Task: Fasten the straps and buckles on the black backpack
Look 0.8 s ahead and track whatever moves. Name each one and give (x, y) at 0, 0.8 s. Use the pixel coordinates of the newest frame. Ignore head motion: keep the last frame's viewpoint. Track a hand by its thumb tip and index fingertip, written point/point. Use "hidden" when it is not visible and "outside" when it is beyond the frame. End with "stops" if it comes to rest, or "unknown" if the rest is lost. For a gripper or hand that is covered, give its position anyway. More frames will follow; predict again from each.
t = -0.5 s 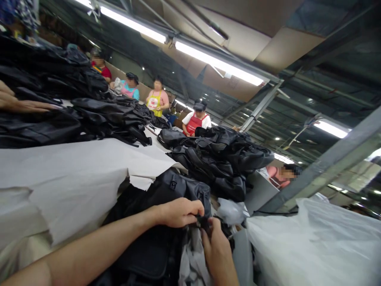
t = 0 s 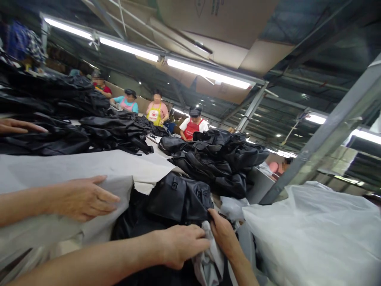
black backpack: (167, 226) (160, 237)
crumpled gray stuffing paper: (210, 256) (217, 247)
left hand: (187, 261)/(206, 254) (205, 249)/(205, 230)
right hand: (214, 220)/(206, 214) (220, 220)/(214, 217)

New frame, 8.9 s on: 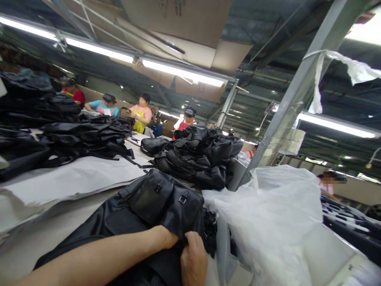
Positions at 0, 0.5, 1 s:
right hand: (193, 247)/(185, 241) (190, 245)/(181, 235) (197, 241)/(193, 231)

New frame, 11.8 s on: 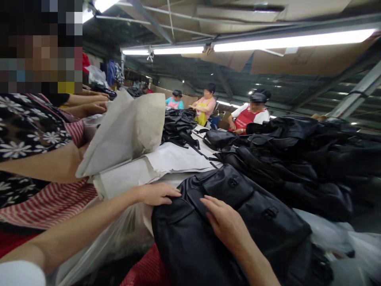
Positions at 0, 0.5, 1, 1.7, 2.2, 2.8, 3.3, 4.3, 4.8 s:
black backpack: (220, 234) (215, 217) (221, 204) (220, 202) (225, 203) (224, 204) (225, 205) (223, 204) (223, 203)
left hand: (172, 203)/(184, 198) (195, 193)/(209, 183) (231, 188)/(234, 189) (223, 175)/(223, 185) (228, 184)/(227, 192) (230, 186)/(234, 189) (229, 188)/(232, 190) (223, 186)/(223, 184) (223, 186)/(219, 188)
right hand: (210, 211)/(200, 201) (217, 189)/(210, 190) (227, 186)/(222, 191) (232, 183)/(233, 184) (242, 177)/(242, 181) (242, 179)/(239, 181) (240, 179)/(237, 181) (232, 178)/(233, 184) (230, 181)/(233, 186)

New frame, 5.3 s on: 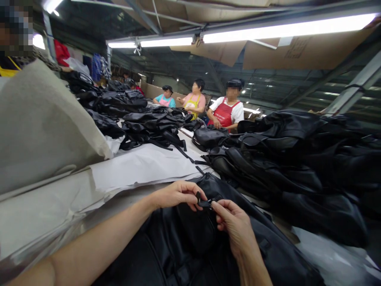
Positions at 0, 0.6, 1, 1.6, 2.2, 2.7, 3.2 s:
black backpack: (199, 241) (200, 243) (197, 243) (197, 249) (194, 247) stops
left hand: (202, 204)/(203, 203) (207, 207)/(206, 201) (203, 204)/(203, 202) (212, 211)/(207, 214) (207, 213)/(209, 215) stops
right hand: (211, 201)/(216, 207) (209, 201)/(214, 206) (208, 205)/(212, 207) (220, 205)/(224, 200) (206, 209)/(220, 210) (208, 207)/(222, 203) (212, 202)/(220, 200)

